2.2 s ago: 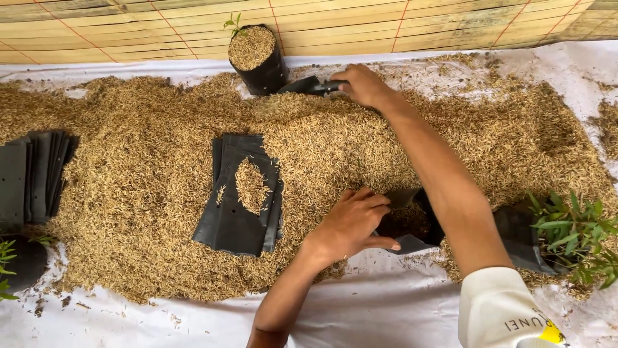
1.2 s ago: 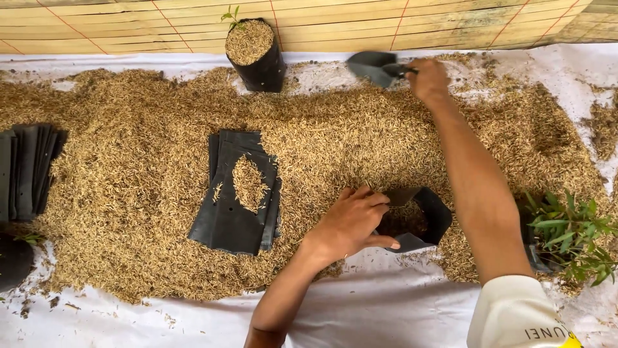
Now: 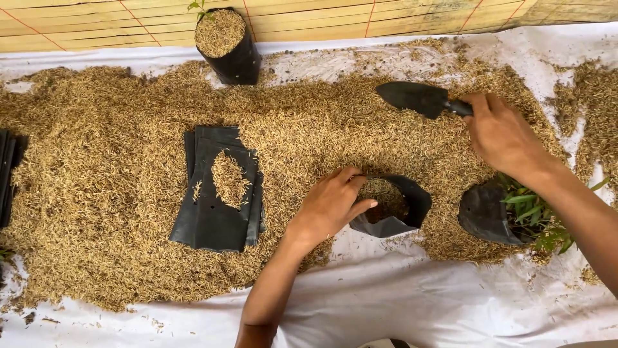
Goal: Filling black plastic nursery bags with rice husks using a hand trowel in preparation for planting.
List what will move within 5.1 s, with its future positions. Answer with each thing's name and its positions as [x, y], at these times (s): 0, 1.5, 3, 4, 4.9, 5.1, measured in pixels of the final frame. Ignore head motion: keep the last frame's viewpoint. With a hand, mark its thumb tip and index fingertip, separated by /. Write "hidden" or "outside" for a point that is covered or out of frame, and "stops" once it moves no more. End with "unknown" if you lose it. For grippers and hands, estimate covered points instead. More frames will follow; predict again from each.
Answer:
black hand trowel: [427, 101] [446, 132] [425, 170] [441, 130] [447, 154] [436, 169]
open black plastic nursery bag: [390, 205] [384, 206] [389, 194] [389, 190] [389, 192] [386, 197]
left hand: [371, 202]/[361, 180] [389, 254]/[345, 190] [382, 218]/[348, 174] [398, 223]/[346, 173] stops
right hand: [476, 117]/[469, 100] [454, 130]/[468, 125] [439, 154]/[468, 154] [453, 127]/[465, 124] [462, 151]/[478, 142] [447, 164]/[467, 150]

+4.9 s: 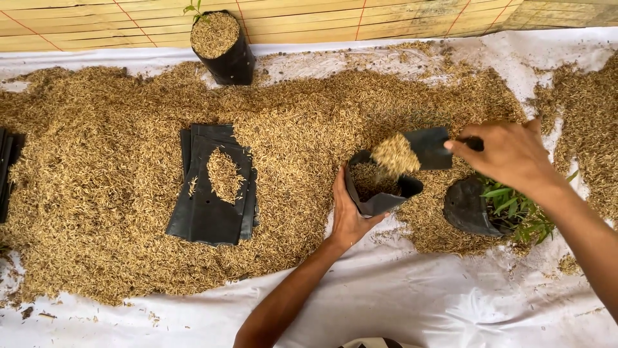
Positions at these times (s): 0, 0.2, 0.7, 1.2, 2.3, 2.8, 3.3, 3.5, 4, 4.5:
black hand trowel: [435, 148] [424, 161] [463, 144] [417, 176] [430, 170] [470, 145] [423, 141] [425, 138] [443, 138] [424, 164]
left hand: [391, 213]/[342, 168] [391, 212]/[342, 167] [392, 212]/[344, 167] [393, 211]/[343, 167] [395, 215]/[344, 167] [393, 213]/[342, 167] [395, 215]/[345, 167] [393, 218]/[343, 167] [379, 161]/[379, 155] [356, 173]/[364, 164]
right hand: [447, 144]/[463, 137] [434, 156]/[452, 144] [487, 139]/[503, 131] [432, 172]/[452, 168] [451, 152]/[482, 153] [489, 139]/[515, 141] [432, 141]/[447, 146] [438, 136]/[450, 139] [459, 136]/[471, 137] [438, 158]/[466, 146]

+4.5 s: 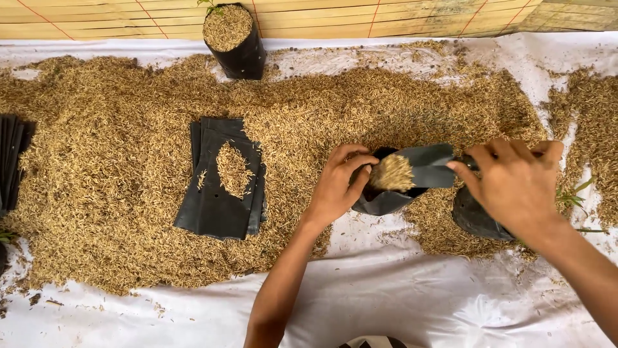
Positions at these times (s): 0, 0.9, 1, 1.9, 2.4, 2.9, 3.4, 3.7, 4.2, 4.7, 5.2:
black hand trowel: [435, 166] [432, 138] [424, 139] [440, 159] [457, 136] [491, 151] [440, 172] [432, 175] [425, 175] [410, 185] [408, 190]
open black plastic nursery bag: [387, 189] [391, 187] [391, 186] [385, 185] [393, 186] [389, 188] [386, 189] [383, 188] [382, 191] [378, 192] [375, 192]
left hand: [365, 172]/[374, 163] [373, 176]/[373, 161] [372, 176]/[374, 160] [361, 212]/[370, 207] [373, 191]/[371, 183] [358, 184]/[366, 179] [356, 183]/[364, 178] [354, 184]/[369, 170] [363, 177]/[372, 167] [358, 181]/[370, 168] [357, 182]/[369, 165]
right hand: [449, 160]/[478, 149] [448, 136]/[463, 141] [436, 138]/[449, 139] [462, 154]/[472, 155] [479, 135]/[503, 124] [459, 159]/[469, 147] [419, 168]/[425, 165] [417, 170]/[418, 168] [413, 168]/[420, 165] [399, 179]/[399, 180] [394, 189]/[393, 194]

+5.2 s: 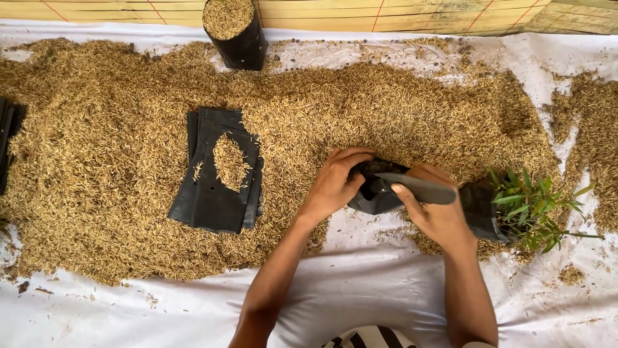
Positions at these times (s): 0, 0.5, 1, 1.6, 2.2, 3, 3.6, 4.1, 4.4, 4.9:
black hand trowel: [412, 187] [421, 196] [428, 193] [437, 182] [435, 180] [409, 193] [409, 184] [422, 172] [426, 176] [419, 185]
left hand: [360, 177]/[373, 159] [365, 180]/[373, 165] [366, 213]/[371, 208] [366, 216]/[371, 204] [374, 167]/[375, 153] [369, 164]/[375, 153] [373, 165]/[375, 154] stops
right hand: [398, 185]/[397, 190] [412, 194]/[413, 195] [414, 191]/[413, 188] [429, 183]/[434, 183] [423, 174]/[424, 175] [392, 189]/[392, 190] [400, 181]/[401, 183] [408, 166]/[413, 169] [414, 171]/[419, 171] [407, 179]/[408, 183]

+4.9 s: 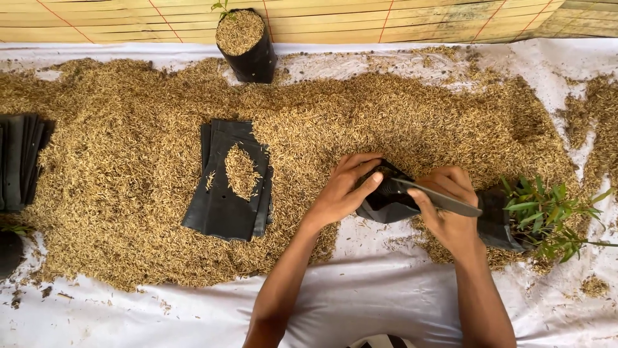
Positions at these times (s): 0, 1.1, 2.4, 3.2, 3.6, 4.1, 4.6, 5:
black hand trowel: [425, 194] [429, 202] [449, 191] [435, 180] [423, 187] [409, 196] [427, 189] [418, 182]
left hand: [383, 176]/[383, 163] [374, 169]/[383, 163] [385, 223]/[393, 212] [376, 200]/[373, 171] [373, 193]/[372, 169] stops
right hand: [413, 188]/[415, 192] [411, 197]/[409, 204] [437, 189]/[444, 194] [419, 177]/[425, 180] [413, 183]/[415, 188] [392, 189]/[393, 191] [418, 190]/[424, 186] [405, 185]/[407, 180]

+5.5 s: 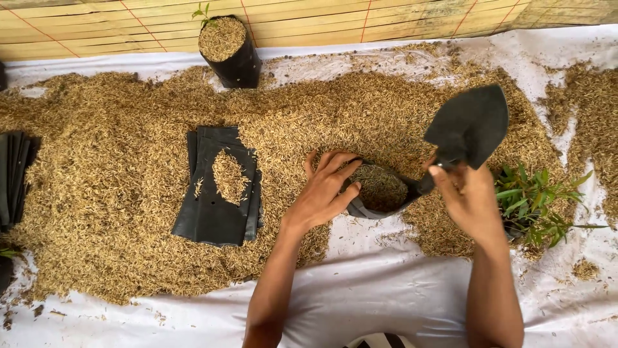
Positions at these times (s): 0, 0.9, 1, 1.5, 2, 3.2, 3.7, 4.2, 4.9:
black hand trowel: [462, 135] [448, 116] [450, 119] [436, 115] [459, 113] [474, 131] [438, 137] [436, 130] [423, 187]
right hand: [432, 170]/[436, 148] [475, 117]/[459, 113] [477, 119]/[461, 115] [446, 111]/[450, 104] [471, 111]/[480, 102] [503, 118]/[507, 111] [449, 135]/[455, 125] [450, 125]/[455, 120] [442, 178]/[448, 171]

